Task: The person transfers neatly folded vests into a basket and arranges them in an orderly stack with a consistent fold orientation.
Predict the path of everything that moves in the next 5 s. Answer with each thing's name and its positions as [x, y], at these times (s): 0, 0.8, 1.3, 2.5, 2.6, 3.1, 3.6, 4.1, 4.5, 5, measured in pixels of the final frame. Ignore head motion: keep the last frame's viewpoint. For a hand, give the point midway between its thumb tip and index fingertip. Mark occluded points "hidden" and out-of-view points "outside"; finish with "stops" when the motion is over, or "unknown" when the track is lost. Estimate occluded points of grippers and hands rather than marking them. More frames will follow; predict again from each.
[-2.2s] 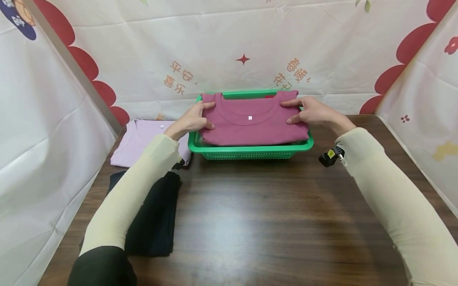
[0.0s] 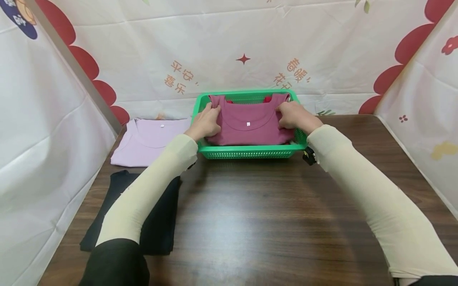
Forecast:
black folded vest with white logo: [151, 216] [151, 216] [151, 216] [151, 216] [151, 216] [151, 216] [151, 216] [134, 213] [134, 214] [139, 215]
left hand: [227, 115] [225, 118] [232, 131] [210, 127] [207, 133] [187, 155] [152, 172] [119, 188] [116, 200] [124, 195]
right hand: [283, 118] [289, 118] [281, 131] [261, 138] [253, 148] [210, 192] [186, 206] [168, 208] stops

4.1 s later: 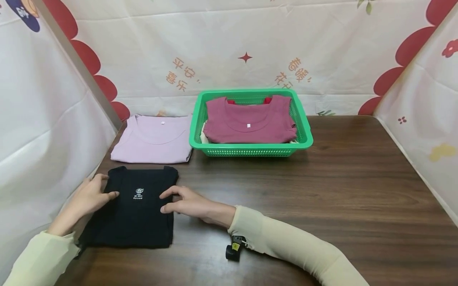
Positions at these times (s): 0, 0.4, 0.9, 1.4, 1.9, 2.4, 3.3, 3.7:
black folded vest with white logo: [135, 207] [134, 208] [139, 209] [143, 205] [145, 200] [152, 184] [206, 146] [230, 131]
left hand: [119, 183] [115, 195] [123, 190] [136, 196] [134, 190] [139, 175] [187, 142] [209, 127]
right hand: [168, 204] [168, 202] [170, 204] [168, 198] [175, 192] [182, 175] [235, 138] [261, 124]

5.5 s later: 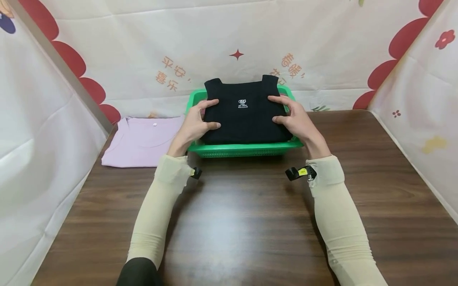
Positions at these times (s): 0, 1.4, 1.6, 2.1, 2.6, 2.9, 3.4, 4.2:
right hand: [277, 108] [277, 110] [276, 111] [276, 113] [277, 114] [276, 116] [275, 117] [275, 120]

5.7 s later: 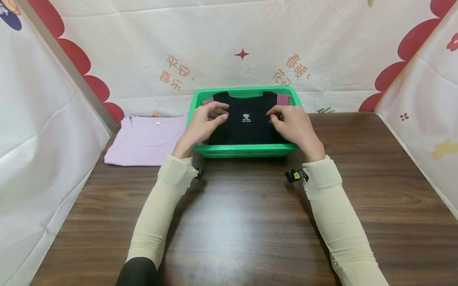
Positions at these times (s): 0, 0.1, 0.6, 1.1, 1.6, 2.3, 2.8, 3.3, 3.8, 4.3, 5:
lilac folded vest: [148, 141] [148, 141] [148, 141] [148, 141] [148, 141] [149, 142] [148, 150] [147, 151] [145, 154] [144, 155] [143, 158]
left hand: [236, 112] [235, 110] [218, 110] [174, 121] [138, 126] [128, 140] [125, 151] stops
right hand: [276, 115] [277, 113] [256, 116] [217, 129] [172, 151] [174, 161] [182, 163] [181, 160] [182, 163] [181, 159] [184, 157]

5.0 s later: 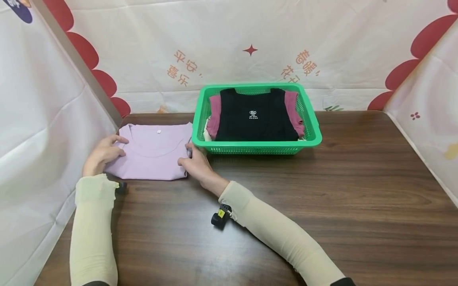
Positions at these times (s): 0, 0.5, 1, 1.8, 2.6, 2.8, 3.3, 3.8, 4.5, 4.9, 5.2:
lilac folded vest: [150, 153] [149, 155] [149, 156] [150, 159] [147, 158] [146, 157] [146, 148] [158, 134] [188, 122] [214, 114] [230, 109]
left hand: [132, 148] [134, 146] [136, 147] [139, 150] [132, 149] [131, 148] [132, 137] [135, 123] [159, 114] [184, 107] [197, 105]
right hand: [190, 152] [188, 153] [184, 152] [183, 155] [186, 153] [183, 151] [182, 141] [200, 125] [235, 112] [262, 105] [276, 103]

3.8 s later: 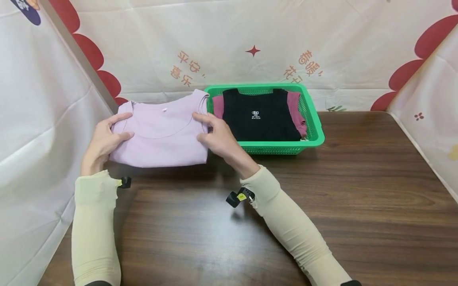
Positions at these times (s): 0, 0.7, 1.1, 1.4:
lilac folded vest: [161, 133] [191, 122] [217, 114] [232, 110]
left hand: [139, 123] [163, 114] [187, 107] [200, 105]
right hand: [203, 125] [237, 112] [265, 106] [278, 103]

